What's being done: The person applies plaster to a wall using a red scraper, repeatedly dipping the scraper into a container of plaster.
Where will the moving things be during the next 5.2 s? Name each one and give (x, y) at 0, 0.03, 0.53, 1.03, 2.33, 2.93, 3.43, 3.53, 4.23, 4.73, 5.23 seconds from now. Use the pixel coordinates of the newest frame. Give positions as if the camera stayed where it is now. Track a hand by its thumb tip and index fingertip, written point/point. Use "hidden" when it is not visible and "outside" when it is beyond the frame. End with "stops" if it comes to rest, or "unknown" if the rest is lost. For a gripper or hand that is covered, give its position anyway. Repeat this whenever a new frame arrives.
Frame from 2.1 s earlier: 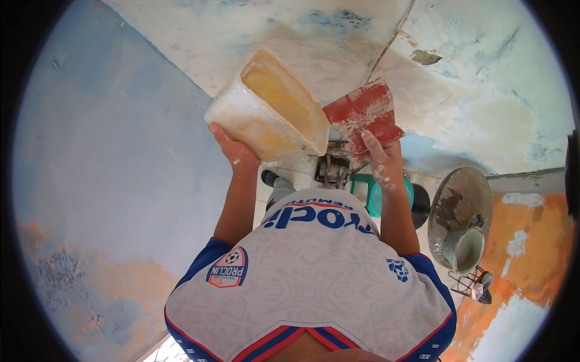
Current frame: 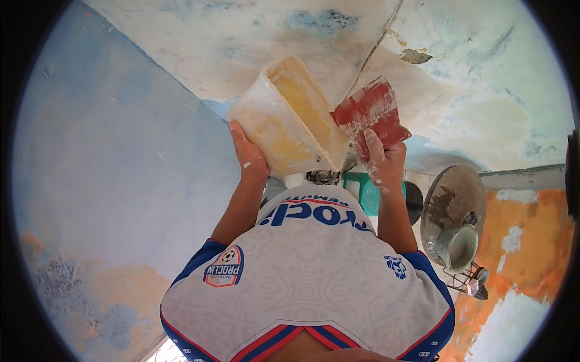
translucent yellowish plastic plaster tub: (287, 119) (288, 120) (294, 137) (295, 141) (293, 139) (275, 137) (235, 131) (225, 134) (195, 147) (199, 148) (203, 150)
red plastic scraper: (372, 116) (371, 116) (367, 108) (357, 92) (345, 96) (375, 96) (336, 61) (341, 59) (310, 61) (317, 55) (338, 61)
left hand: (229, 124)/(251, 107) (229, 125)/(251, 107) (239, 132)/(249, 114) (239, 136)/(250, 121) (247, 128)/(267, 119) (230, 139)/(252, 127) (195, 134)/(214, 122) (186, 135)/(205, 123) (162, 147)/(181, 136) unknown
right hand: (368, 131)/(362, 132) (367, 131)/(362, 132) (364, 125)/(359, 125) (353, 109)/(347, 108) (353, 112)/(342, 107) (373, 111)/(371, 101) (331, 77)/(329, 73) (331, 71)/(334, 64) (304, 73)/(307, 53) (314, 64)/(324, 50) (322, 62)/(337, 46)

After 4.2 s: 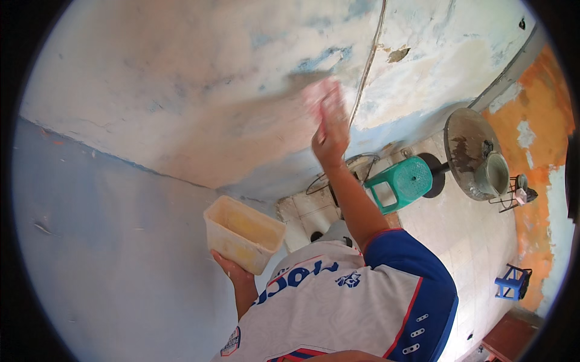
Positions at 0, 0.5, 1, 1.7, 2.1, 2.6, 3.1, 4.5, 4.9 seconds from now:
translucent yellowish plastic plaster tub: (243, 233) (247, 233) (252, 232) (254, 231) (251, 233) (249, 236) (252, 235) (270, 223) (301, 203)
red plastic scraper: (325, 103) (328, 94) (348, 91) (289, 87) (343, 82) (319, 95) (325, 102) (327, 208) (343, 155)
right hand: (323, 116)/(321, 96) (328, 104)/(333, 87) (334, 98)/(342, 79) (288, 105)/(292, 86) (326, 92)/(334, 79) (308, 108)/(316, 93) (316, 118)/(317, 115) (364, 201)/(343, 209) (378, 133)/(345, 134)

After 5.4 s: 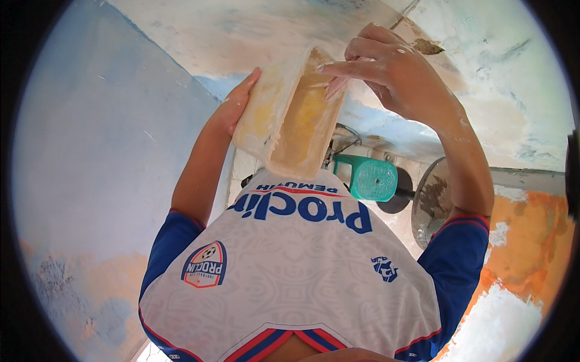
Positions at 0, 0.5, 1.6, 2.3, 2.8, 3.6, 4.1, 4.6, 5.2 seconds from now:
translucent yellowish plastic plaster tub: (290, 112) (307, 120) (326, 132) (304, 123) (291, 114) (243, 111) (208, 107) (206, 104) (203, 107)
red plastic scraper: (338, 83) (362, 116) (367, 157) (352, 116) (336, 115) (343, 61) (295, 26) (299, 41) (291, 50)
left hand: (259, 69)/(285, 79) (284, 77)/(308, 89) (315, 92)/(331, 104) (277, 104)/(301, 108) (267, 99)/(288, 104) (222, 94)/(240, 97) (191, 99)/(206, 96) (189, 98)/(204, 94) (182, 102)/(200, 98)
right hand: (367, 74)/(331, 69) (382, 109)/(348, 102) (380, 139)/(358, 141) (367, 98)/(359, 89) (351, 111)/(348, 103) (339, 75)/(351, 65) (287, 44)/(299, 27) (293, 56)/(304, 39) (294, 67)/(300, 49)

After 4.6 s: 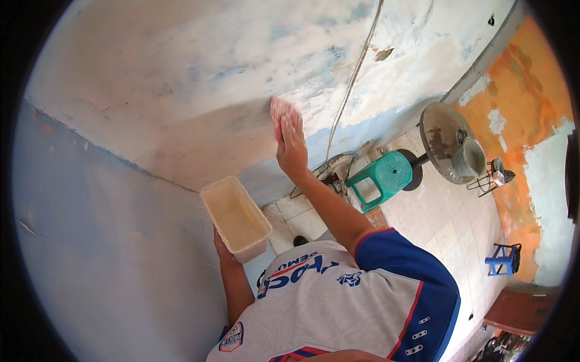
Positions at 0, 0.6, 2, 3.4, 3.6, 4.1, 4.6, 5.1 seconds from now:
red plastic scraper: (285, 117) (282, 129) (323, 75) (290, 111) (357, 67) (335, 86) (320, 104) (289, 127)
right hand: (288, 132)/(289, 113) (293, 140)/(289, 123) (317, 98)/(324, 80) (305, 127)/(301, 109) (341, 88)/(346, 72) (328, 106)/(333, 87) (322, 125)/(324, 106) (305, 140)/(300, 123)

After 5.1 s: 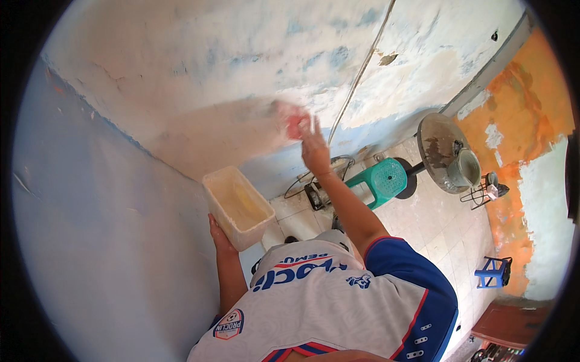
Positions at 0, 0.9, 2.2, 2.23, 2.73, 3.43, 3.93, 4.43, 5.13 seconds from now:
translucent yellowish plastic plaster tub: (238, 210) (243, 209) (279, 174) (283, 171) (315, 155) (329, 164) (321, 167) (305, 171) (300, 176)
red plastic scraper: (294, 121) (306, 85) (356, 138) (353, 139) (372, 121) (363, 122) (356, 130) (348, 124) (342, 141)
right hand: (308, 136)/(305, 119) (311, 110)/(310, 93) (355, 141)/(349, 131) (355, 144)/(350, 134) (389, 119)/(379, 114) (372, 108)/(361, 117) (359, 119)/(346, 128) (340, 112)/(327, 109) (334, 127)/(326, 124)

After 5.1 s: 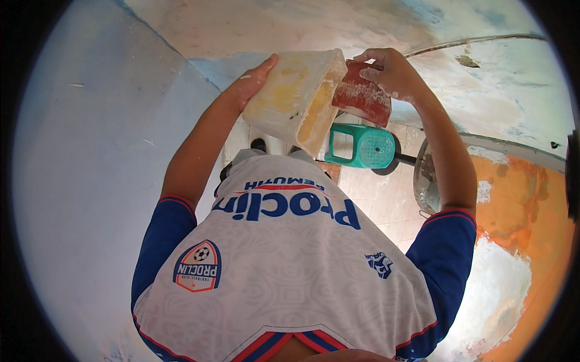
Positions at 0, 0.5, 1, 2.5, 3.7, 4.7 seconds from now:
translucent yellowish plastic plaster tub: (295, 100) (287, 87) (277, 81) hidden hidden (268, 107)
red plastic scraper: (363, 94) (343, 110) (341, 87) (217, 81) (314, 124) (304, 106)
left hand: (276, 55)/(294, 71) (263, 44)/(284, 60) (229, 39)/(260, 43) unknown
right hand: (364, 74)/(358, 65) (344, 86)/(336, 75) (352, 64)/(342, 46) (231, 97)/(227, 71) (342, 124)/(330, 97) (327, 94)/(312, 78)

